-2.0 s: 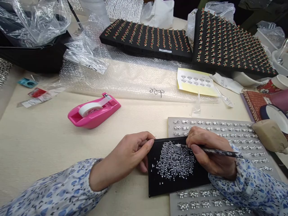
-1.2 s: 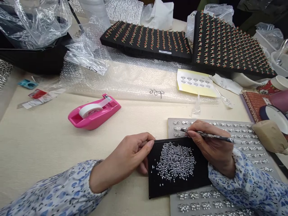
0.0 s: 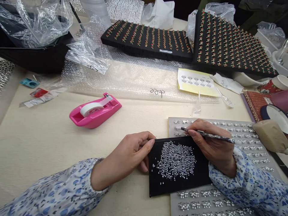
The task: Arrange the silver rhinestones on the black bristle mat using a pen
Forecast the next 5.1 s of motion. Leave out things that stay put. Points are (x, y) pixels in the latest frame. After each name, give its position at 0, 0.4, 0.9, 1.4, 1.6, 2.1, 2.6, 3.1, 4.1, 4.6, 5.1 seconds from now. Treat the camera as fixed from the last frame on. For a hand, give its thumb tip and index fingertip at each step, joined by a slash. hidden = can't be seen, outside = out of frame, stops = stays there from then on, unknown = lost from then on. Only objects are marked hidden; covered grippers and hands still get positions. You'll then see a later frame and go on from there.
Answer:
black-and-white patterned picker pen: (209, 135) (217, 151) (213, 151) (215, 139) (215, 137) (214, 134) (212, 133) (213, 132) (214, 150) (222, 145) (212, 131)
right hand: (190, 134)/(189, 132) (200, 148)/(195, 148) (197, 150)/(193, 151) (199, 135)/(195, 135) (199, 135)/(196, 136) (198, 130)/(195, 130) (194, 130)/(193, 130) (193, 131)/(193, 130) (198, 148)/(194, 149) (205, 140)/(200, 139) (196, 129)/(195, 129)

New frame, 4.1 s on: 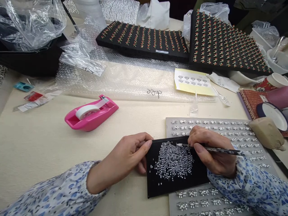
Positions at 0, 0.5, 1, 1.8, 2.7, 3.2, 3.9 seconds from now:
black-and-white patterned picker pen: (210, 149) (217, 144) (209, 130) (210, 131) (214, 147) (209, 132) (208, 132)
right hand: (195, 148)/(191, 149) (201, 140)/(197, 139) (193, 129)/(192, 129) (194, 129)/(193, 129) (199, 145)/(195, 145) (195, 130)/(191, 130) (195, 130)/(191, 130)

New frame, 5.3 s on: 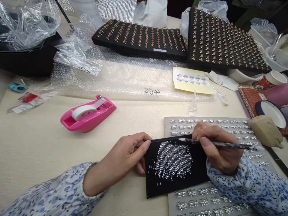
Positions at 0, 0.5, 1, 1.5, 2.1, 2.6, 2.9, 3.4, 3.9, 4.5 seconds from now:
black-and-white patterned picker pen: (216, 144) (207, 131) (208, 131) (211, 145) (215, 144) (209, 131) (208, 131) (208, 131) (215, 149) (215, 141)
right hand: (200, 141)/(196, 140) (191, 130)/(190, 130) (191, 130)/(190, 130) (197, 142)/(193, 142) (199, 141)/(194, 140) (191, 130)/(189, 129) (190, 130)/(189, 129) (190, 130)/(189, 129) (198, 146)/(194, 147) (198, 139)/(194, 139)

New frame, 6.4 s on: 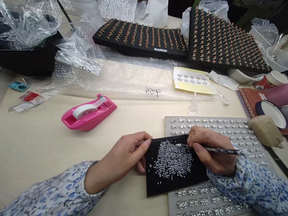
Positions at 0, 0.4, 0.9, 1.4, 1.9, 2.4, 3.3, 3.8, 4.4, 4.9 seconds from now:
black-and-white patterned picker pen: (210, 149) (214, 139) (210, 137) (209, 136) (215, 145) (215, 148) (211, 136) stops
right hand: (195, 148)/(191, 150) (198, 137)/(193, 138) (195, 135)/(191, 135) (192, 134)/(190, 135) (198, 142)/(195, 144) (199, 145)/(195, 147) (197, 133)/(192, 135) stops

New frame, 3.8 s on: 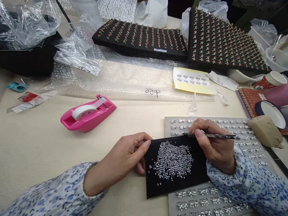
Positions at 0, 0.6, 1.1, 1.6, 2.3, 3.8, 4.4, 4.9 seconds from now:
black-and-white patterned picker pen: (211, 136) (211, 136) (211, 136) (217, 148) (214, 137) (216, 147) (210, 136) (208, 136)
right hand: (196, 133)/(191, 135) (196, 135)/(192, 136) (195, 135)/(191, 135) (201, 147)/(198, 149) (199, 135)/(195, 135) (201, 146)/(198, 149) (192, 135)/(191, 136) (189, 136)/(191, 135)

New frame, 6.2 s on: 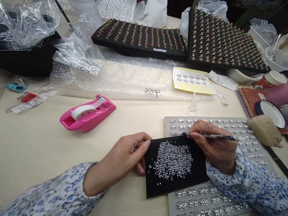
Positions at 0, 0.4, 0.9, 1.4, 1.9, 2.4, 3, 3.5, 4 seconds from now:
black-and-white patterned picker pen: (212, 136) (218, 149) (225, 143) (215, 130) (215, 129) (219, 146) (217, 133) (215, 131) (215, 131)
right hand: (192, 135)/(192, 136) (204, 147)/(200, 150) (206, 138)/(200, 140) (200, 127)/(195, 127) (201, 126)/(196, 126) (204, 145)/(200, 149) (202, 129)/(197, 128) (198, 128)/(196, 129) (198, 128)/(196, 129)

